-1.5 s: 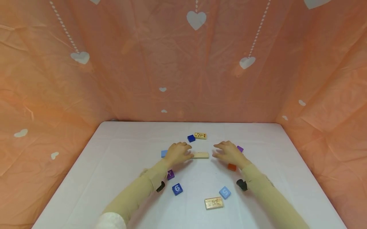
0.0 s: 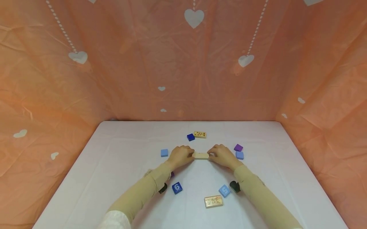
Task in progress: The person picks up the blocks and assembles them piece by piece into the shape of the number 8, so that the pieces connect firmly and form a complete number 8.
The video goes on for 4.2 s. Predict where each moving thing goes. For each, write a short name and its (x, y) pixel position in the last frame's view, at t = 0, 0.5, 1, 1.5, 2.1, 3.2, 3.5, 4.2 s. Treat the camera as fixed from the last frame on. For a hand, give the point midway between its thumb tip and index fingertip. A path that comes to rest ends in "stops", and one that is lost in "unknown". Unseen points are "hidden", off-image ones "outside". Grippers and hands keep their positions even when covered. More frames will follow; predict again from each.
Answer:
orange square block: (231, 165) (231, 165) (231, 165) (231, 165) (232, 165) (221, 163) (217, 163) (212, 163)
right hand: (206, 156) (207, 156) (218, 157) (231, 161) (233, 165) (222, 164) (217, 164) (213, 164)

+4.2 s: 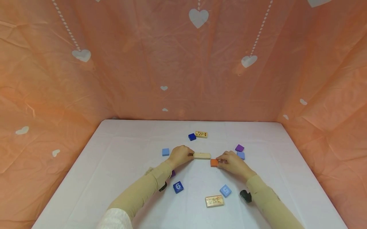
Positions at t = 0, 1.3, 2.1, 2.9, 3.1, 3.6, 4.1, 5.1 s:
plain light blue square block: (241, 155) (241, 155) (241, 155) (241, 155) (241, 155) (240, 155) (236, 155) (219, 150)
right hand: (215, 164) (214, 163) (215, 161) (233, 155) (237, 156) (241, 156) (237, 156) (218, 151)

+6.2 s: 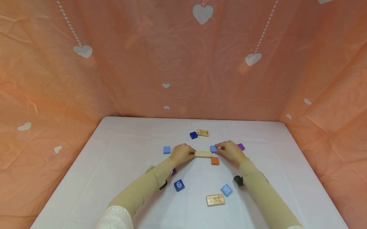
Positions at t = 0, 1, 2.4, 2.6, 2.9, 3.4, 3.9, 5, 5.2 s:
plain light blue square block: (167, 150) (167, 150) (167, 150) (167, 150) (167, 150) (167, 150) (167, 150) (184, 150) (186, 149)
left hand: (193, 154) (193, 155) (183, 150) (178, 148) (172, 149) (165, 151) (163, 151) (179, 152) (182, 151)

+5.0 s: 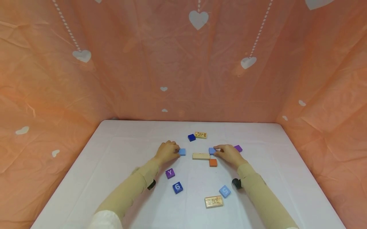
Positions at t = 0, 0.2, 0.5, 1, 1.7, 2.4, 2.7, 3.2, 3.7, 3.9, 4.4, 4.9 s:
plain light blue square block: (182, 152) (184, 151) (187, 151) (190, 151) stops
left hand: (177, 154) (180, 153) (183, 153) (185, 153) (186, 152) (185, 152) (182, 153) (172, 162) (168, 174) (167, 175) (166, 176) (171, 171)

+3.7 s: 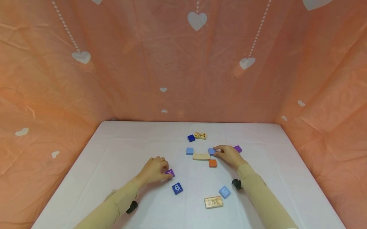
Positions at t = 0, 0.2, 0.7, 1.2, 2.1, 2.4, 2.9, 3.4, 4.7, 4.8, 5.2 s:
purple block with letter Y: (170, 174) (170, 174) (170, 174) (175, 169) (186, 163) (188, 162) stops
left hand: (168, 175) (167, 176) (165, 176) (170, 171) (182, 164) (184, 163) stops

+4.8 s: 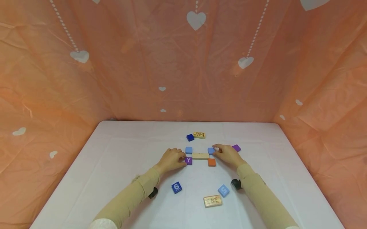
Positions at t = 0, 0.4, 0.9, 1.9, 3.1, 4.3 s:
light blue block with number 5: (224, 191) (224, 191) (224, 191) (224, 191) (222, 186) (212, 172)
right hand: (210, 151) (210, 151) (214, 156) (220, 181) (220, 186) (211, 173)

